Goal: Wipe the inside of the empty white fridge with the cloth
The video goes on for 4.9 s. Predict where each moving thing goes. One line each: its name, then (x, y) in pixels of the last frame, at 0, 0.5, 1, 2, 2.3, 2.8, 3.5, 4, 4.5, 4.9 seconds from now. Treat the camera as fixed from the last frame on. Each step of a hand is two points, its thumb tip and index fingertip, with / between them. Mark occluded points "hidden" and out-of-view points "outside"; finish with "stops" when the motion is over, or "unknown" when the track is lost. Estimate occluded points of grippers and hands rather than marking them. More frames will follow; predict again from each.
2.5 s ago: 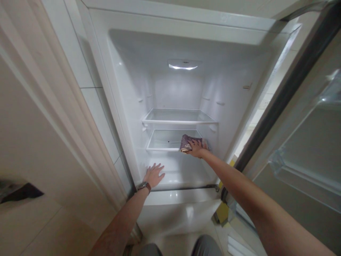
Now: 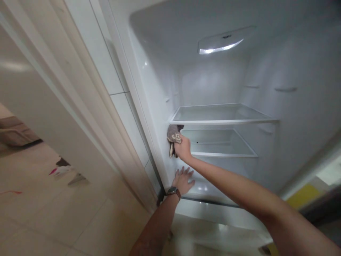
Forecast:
purple patterned cloth: (175, 137) (204, 142) (229, 143) (214, 148) stops
right hand: (177, 139)/(172, 136) (207, 145)/(201, 142) (232, 147)/(231, 145) (212, 160)/(206, 146) unknown

